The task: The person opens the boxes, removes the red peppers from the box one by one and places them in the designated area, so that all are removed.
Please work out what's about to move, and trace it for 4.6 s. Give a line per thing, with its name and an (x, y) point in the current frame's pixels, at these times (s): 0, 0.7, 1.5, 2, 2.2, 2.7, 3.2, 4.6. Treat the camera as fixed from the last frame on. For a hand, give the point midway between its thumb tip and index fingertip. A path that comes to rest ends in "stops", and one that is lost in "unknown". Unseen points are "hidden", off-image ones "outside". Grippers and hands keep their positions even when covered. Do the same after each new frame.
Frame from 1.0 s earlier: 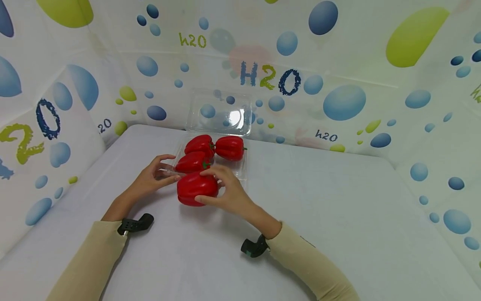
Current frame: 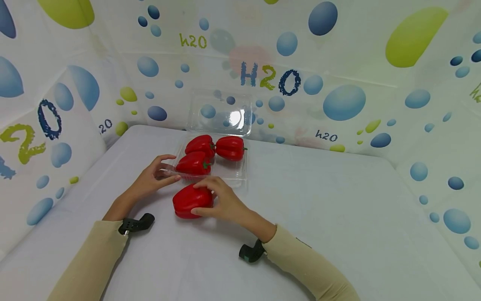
right hand: (185, 199) (185, 201) (186, 200) (189, 193) (191, 189) (196, 181) (198, 176) (197, 163)

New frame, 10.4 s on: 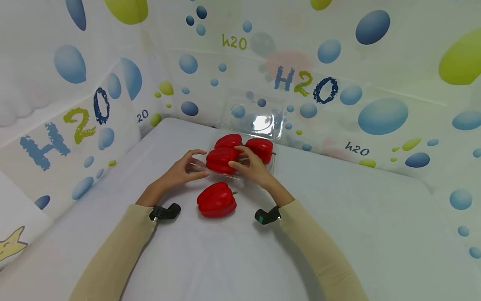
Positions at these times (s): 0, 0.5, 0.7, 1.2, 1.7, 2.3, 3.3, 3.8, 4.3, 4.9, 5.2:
red bell pepper: (222, 161) (223, 158) (223, 158) (224, 157) (224, 156) (228, 156) (232, 167) (238, 171) (244, 178) (247, 189) (250, 194)
right hand: (224, 156) (226, 153) (226, 153) (226, 153) (226, 152) (231, 154) (239, 162) (245, 167) (251, 173) (253, 182) (255, 185)

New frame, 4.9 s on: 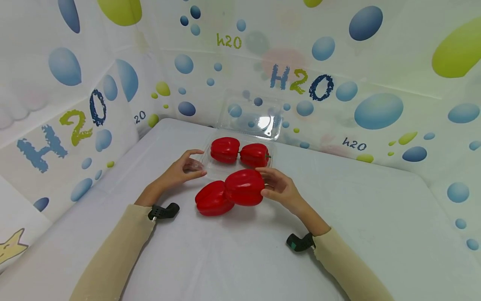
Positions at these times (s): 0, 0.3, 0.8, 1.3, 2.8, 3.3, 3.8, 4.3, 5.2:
red bell pepper: (244, 187) (247, 192) (246, 200) (243, 205) (242, 213) (242, 213) (242, 214) (243, 215) (244, 220)
right hand: (250, 180) (252, 183) (250, 190) (247, 195) (245, 203) stops

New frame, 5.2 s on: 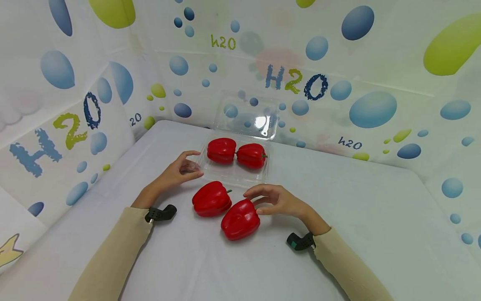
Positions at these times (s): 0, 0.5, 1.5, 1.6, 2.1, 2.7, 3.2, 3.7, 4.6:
right hand: (243, 203) (246, 199) (253, 186) (253, 185) (254, 178) (255, 168) (255, 164) (256, 160) (254, 154)

